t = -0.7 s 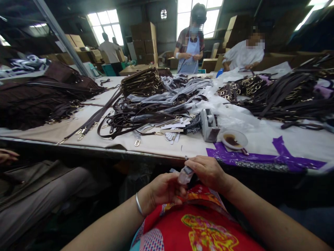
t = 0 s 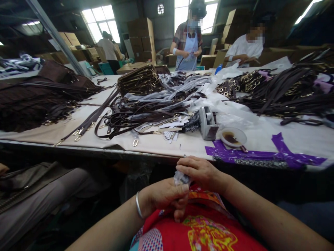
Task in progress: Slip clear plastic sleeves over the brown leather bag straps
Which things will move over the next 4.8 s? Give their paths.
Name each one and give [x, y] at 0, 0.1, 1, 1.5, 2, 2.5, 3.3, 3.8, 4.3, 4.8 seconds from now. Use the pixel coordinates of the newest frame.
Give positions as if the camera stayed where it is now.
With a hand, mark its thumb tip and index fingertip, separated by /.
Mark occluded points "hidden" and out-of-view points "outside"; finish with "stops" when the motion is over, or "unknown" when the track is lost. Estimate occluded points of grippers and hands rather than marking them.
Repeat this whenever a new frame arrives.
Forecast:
brown leather strap in clear plastic sleeve: [182, 178] [182, 180] [179, 187] [182, 184] [179, 177] [166, 169] [179, 168] [161, 168] [187, 170] [162, 153]
left hand: [186, 186]/[179, 203] [186, 190]/[177, 205] [179, 186]/[171, 211] [180, 184]/[187, 204] [174, 177]/[179, 193] [148, 143]/[153, 142] [174, 173]/[176, 188] [137, 134]/[146, 139] [181, 182]/[182, 200] [129, 117]/[140, 120]
right hand: [187, 176]/[178, 170] [188, 175]/[177, 170] [184, 200]/[171, 178] [191, 174]/[185, 177] [184, 177]/[184, 181] [179, 189]/[180, 201] [192, 160]/[185, 151] [175, 194]/[174, 207] [194, 152]/[193, 151] [177, 187]/[176, 193]

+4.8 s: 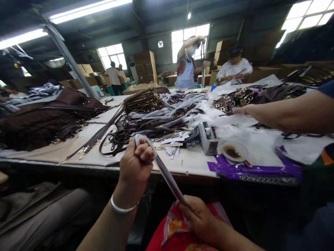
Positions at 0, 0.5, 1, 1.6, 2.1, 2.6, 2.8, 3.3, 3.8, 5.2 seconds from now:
brown leather strap in clear plastic sleeve: [164, 171] [193, 177] [163, 165] [162, 181] [180, 180] [175, 194] [174, 187] [177, 188] [185, 210] [182, 209]
right hand: [180, 208]/[179, 215] [201, 171]/[199, 182] [174, 199]/[167, 188] [180, 207]/[180, 227] [195, 185]/[192, 186] [192, 195]/[185, 197] [185, 190]/[176, 198] [181, 193]/[178, 198] [192, 217]/[195, 213] [201, 206]/[194, 188]

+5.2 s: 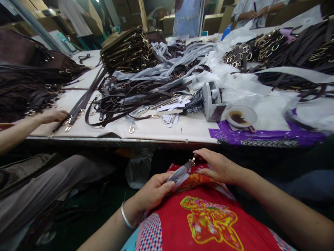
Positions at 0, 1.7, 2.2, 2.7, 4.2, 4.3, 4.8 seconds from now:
brown leather strap in clear plastic sleeve: [180, 174] [167, 167] [159, 155] [173, 154] [181, 184] [179, 183] [181, 186]
white paper strip: hidden [162, 111] [173, 161] [170, 158] [183, 183] stops
left hand: [176, 183]/[184, 183] [161, 171]/[168, 176] [153, 151]/[157, 157] [169, 157]/[171, 164] [183, 188]/[182, 193] [183, 186]/[183, 192] [184, 189]/[185, 193]
right hand: [199, 170]/[193, 155] [170, 116]/[171, 115] [181, 163]/[186, 169] [179, 163]/[178, 161] [183, 174]/[183, 178] [181, 176]/[185, 179] [184, 181]/[182, 179]

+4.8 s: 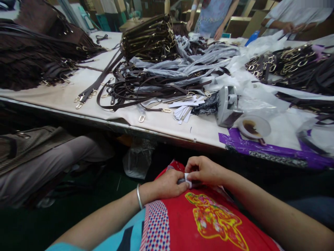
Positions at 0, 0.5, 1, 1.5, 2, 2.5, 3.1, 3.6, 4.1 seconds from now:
brown leather strap in clear plastic sleeve: [185, 181] [183, 179] [184, 176] [186, 164] [192, 170] [191, 166] [180, 154] [183, 152] [183, 151]
white paper strip: [188, 180] [188, 179] [185, 174] [187, 166] [191, 173] [189, 169] [179, 156] [184, 157] [185, 158]
left hand: [188, 185]/[187, 189] [189, 183]/[186, 187] [186, 182]/[184, 184] [189, 170]/[188, 172] [197, 178]/[195, 179] [194, 173]/[193, 175] [180, 161]/[182, 160] [184, 162]/[186, 163] [184, 164]/[185, 164]
right hand: [189, 177]/[186, 175] [188, 175]/[190, 179] [191, 181]/[188, 180] [199, 168]/[193, 163] [234, 99]/[233, 103] [234, 116]/[232, 120] [235, 126]/[232, 128] [187, 160]/[191, 171] [185, 157]/[191, 167]

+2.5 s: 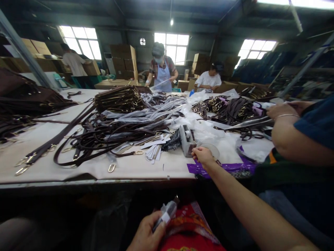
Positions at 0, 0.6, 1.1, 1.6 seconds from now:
brown leather strap in clear plastic sleeve: [167, 213] [154, 202] [155, 198] [156, 196]
white paper strip: [166, 218] [153, 205] [157, 204] [159, 205]
left hand: [169, 221]/[172, 224] [153, 211]/[157, 208] [157, 210]/[160, 211] [159, 213]/[160, 212]
right hand: [192, 149]/[192, 152] [196, 157]/[195, 159] [159, 207]/[165, 220] [158, 204]/[167, 215]

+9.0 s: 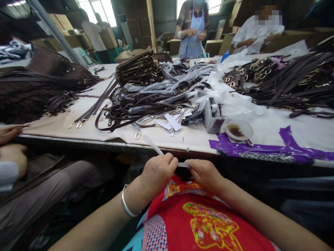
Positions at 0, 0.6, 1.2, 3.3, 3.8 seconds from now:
brown leather strap in clear plastic sleeve: [181, 165] [181, 169] [180, 172] [159, 142] [164, 134]
left hand: [172, 166]/[172, 169] [171, 171]/[176, 178] [178, 174]/[180, 167] unknown
right hand: [188, 167]/[187, 170] [193, 162]/[183, 157] [192, 162]/[182, 159] [242, 170]/[249, 173] [249, 163]/[254, 168]

